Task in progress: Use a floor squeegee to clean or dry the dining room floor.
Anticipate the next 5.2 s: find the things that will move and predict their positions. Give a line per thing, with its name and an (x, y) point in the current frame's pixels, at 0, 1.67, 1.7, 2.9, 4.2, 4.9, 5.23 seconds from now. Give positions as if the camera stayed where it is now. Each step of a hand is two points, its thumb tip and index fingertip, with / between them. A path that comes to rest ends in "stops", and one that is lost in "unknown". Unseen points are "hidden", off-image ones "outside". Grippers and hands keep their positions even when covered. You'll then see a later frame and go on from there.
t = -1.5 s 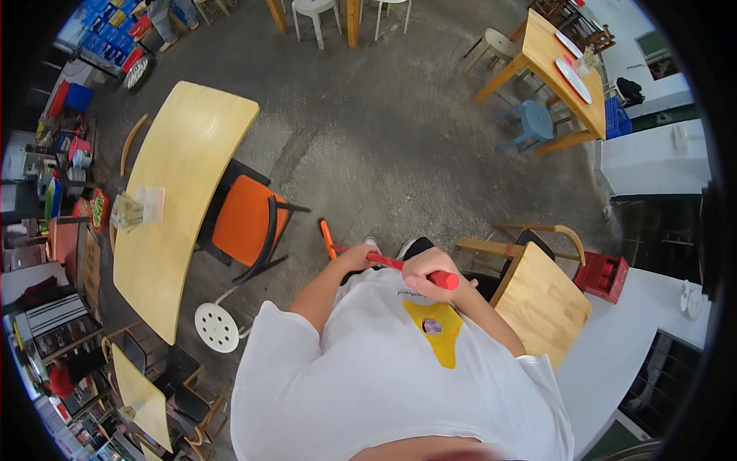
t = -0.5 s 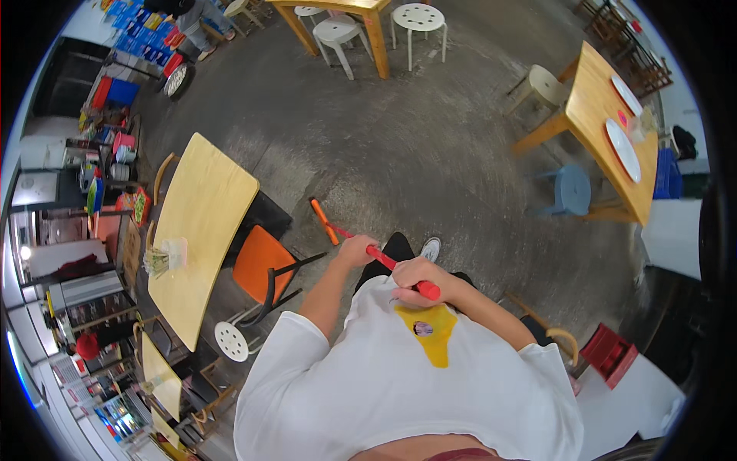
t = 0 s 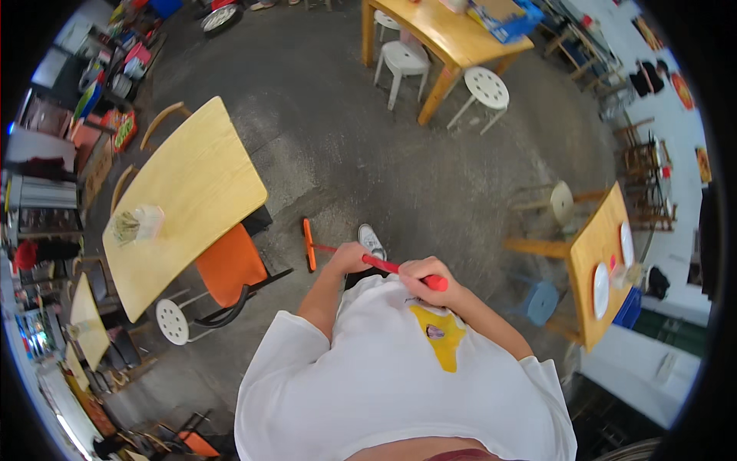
orange floor squeegee with red handle: (351, 256) (320, 98) (319, 95) (275, 36) (400, 108) (413, 195) (415, 225)
left hand: (372, 262)/(365, 261) (347, 122)/(340, 126) (346, 118)/(341, 122) (296, 56)/(293, 57) (374, 118)/(377, 121) (401, 198)/(402, 205) (402, 213)/(404, 214)
right hand: (405, 283)/(421, 287) (346, 46)/(355, 50) (346, 43)/(353, 47) outside (370, 51)/(356, 47) (414, 201)/(399, 194) (408, 238)/(398, 230)

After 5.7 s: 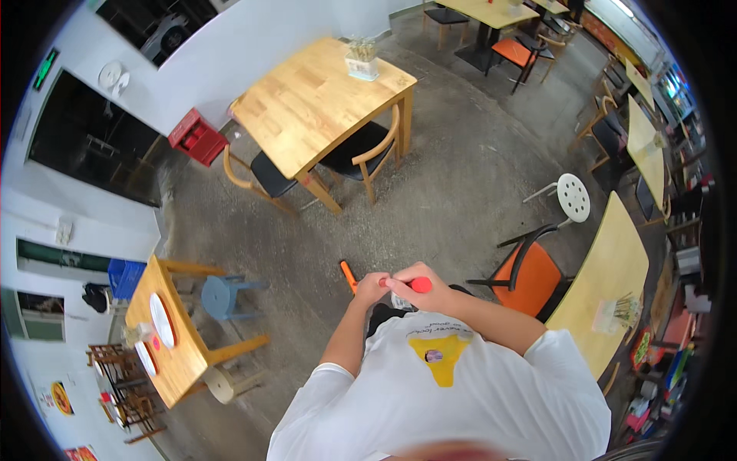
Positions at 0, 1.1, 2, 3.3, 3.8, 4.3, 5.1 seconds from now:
orange floor squeegee with red handle: (374, 281) (478, 144) (484, 86) (445, 29) (415, 9) outside (427, 21)
left hand: (394, 284)/(390, 281) (467, 179)/(469, 181) (484, 123)/(483, 124) (454, 51)/(451, 53) (428, 28)/(424, 27) (446, 10)/(440, 11) (442, 42)/(438, 42)
right hand: (392, 282)/(399, 293) (508, 116)/(509, 129) (508, 51)/(512, 60) (464, 7)/(465, 8) outside outside outside

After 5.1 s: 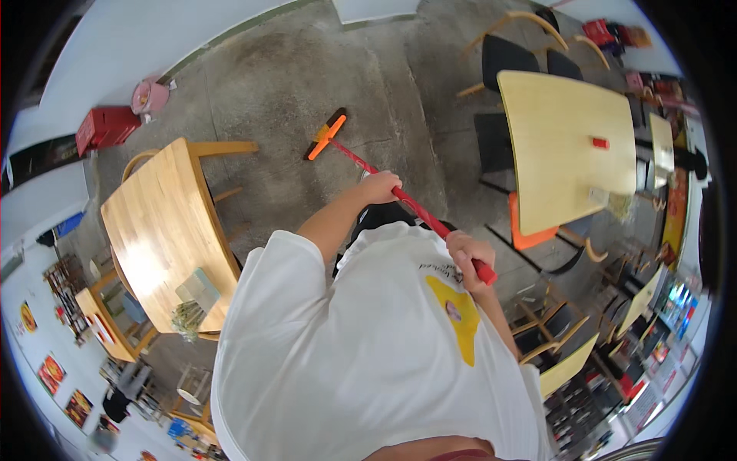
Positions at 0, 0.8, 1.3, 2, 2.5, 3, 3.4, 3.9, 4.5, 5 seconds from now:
orange floor squeegee with red handle: (383, 181) (433, 283) (425, 297) (433, 314) (401, 276) (431, 311) (461, 339) (505, 361) (539, 345) (568, 331)
left hand: (398, 198)/(394, 192) (412, 274)/(408, 266) (402, 283)/(397, 275) (422, 306)/(420, 303) (390, 269)/(384, 260) (408, 292)/(404, 283) (434, 312)/(430, 302) (482, 339)/(481, 333) (516, 338)/(513, 331) (543, 320)/(542, 315)
right hand: (462, 251)/(470, 264) (448, 363)/(452, 368) (437, 385)/(447, 388) (416, 407)/(429, 417) (396, 380)/(405, 388) (427, 382)/(426, 390) (469, 401)/(464, 402) (501, 414)/(495, 415) (547, 390)/(540, 397) (577, 373)/(572, 379)

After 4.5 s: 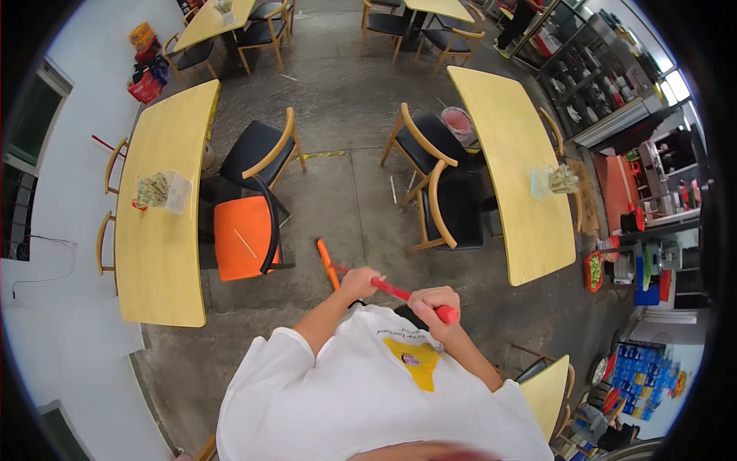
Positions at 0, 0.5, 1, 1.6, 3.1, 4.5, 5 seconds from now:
orange floor squeegee with red handle: (365, 278) (364, 200) (387, 97) (355, 55) (305, 30) (195, 35) (184, 45)
left hand: (386, 282)/(377, 284) (376, 223)/(370, 225) (398, 126)/(390, 127) (377, 73)/(370, 80) (319, 55)/(314, 60) (209, 47)/(207, 52) (198, 56)/(197, 60)
right hand: (417, 305)/(433, 316) (414, 200)/(432, 208) (432, 94)/(448, 95) (364, 45)/(379, 41) outside/(324, 2) (207, 8)/(212, 4) (187, 19)/(190, 15)

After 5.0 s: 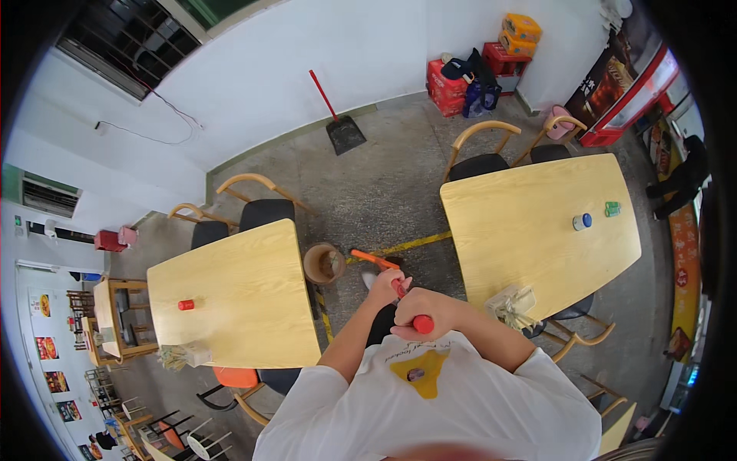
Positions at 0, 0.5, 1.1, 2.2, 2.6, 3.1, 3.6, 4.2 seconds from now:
orange floor squeegee with red handle: (394, 280) (354, 212) (333, 162) (361, 85) (339, 87) (348, 61) (361, 77) (372, 58)
left hand: (411, 280)/(401, 283) (393, 222)/(383, 225) (366, 181)/(357, 186) (384, 114)/(377, 115) (363, 121)/(357, 120) (373, 94)/(367, 92) (381, 109)/(376, 107) (386, 86)/(385, 81)
right hand: (397, 334)/(421, 326) (356, 235)/(380, 231) (330, 163)/(347, 157) (326, 81)/(341, 75) (291, 75)/(305, 69) (332, 37)/(339, 41) (346, 63)/(354, 64) (353, 49)/(357, 52)

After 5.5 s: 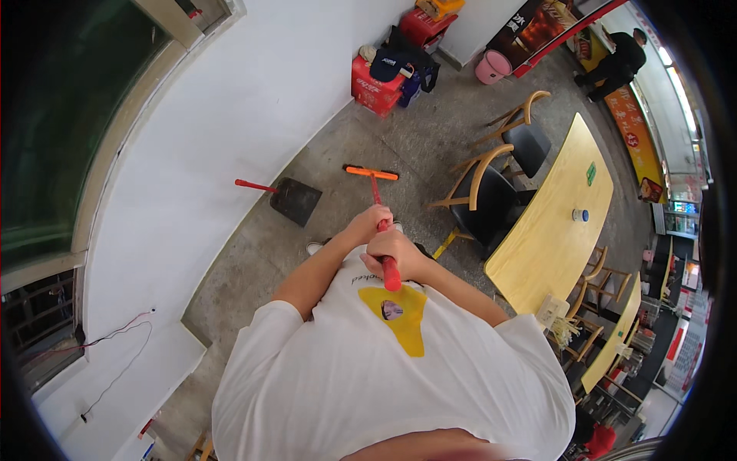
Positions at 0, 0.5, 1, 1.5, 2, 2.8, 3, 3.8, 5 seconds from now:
orange floor squeegee with red handle: (380, 214) (383, 208) (406, 202) (411, 215) (409, 215) (405, 205) (405, 203) (410, 208) (409, 211)
left hand: (390, 230)/(386, 226) (390, 224)/(387, 221) (412, 220)/(407, 215) (423, 222)/(414, 223) (420, 223)/(411, 223) (409, 219)/(405, 216) stops
right hand: (369, 256)/(387, 259) (370, 249)/(386, 253) (412, 239)/(427, 242) (425, 259)/(441, 253) (420, 261)/(436, 255) (410, 249)/(425, 246) (412, 248)/(427, 245) (421, 254)/(434, 251) (417, 260)/(434, 255)

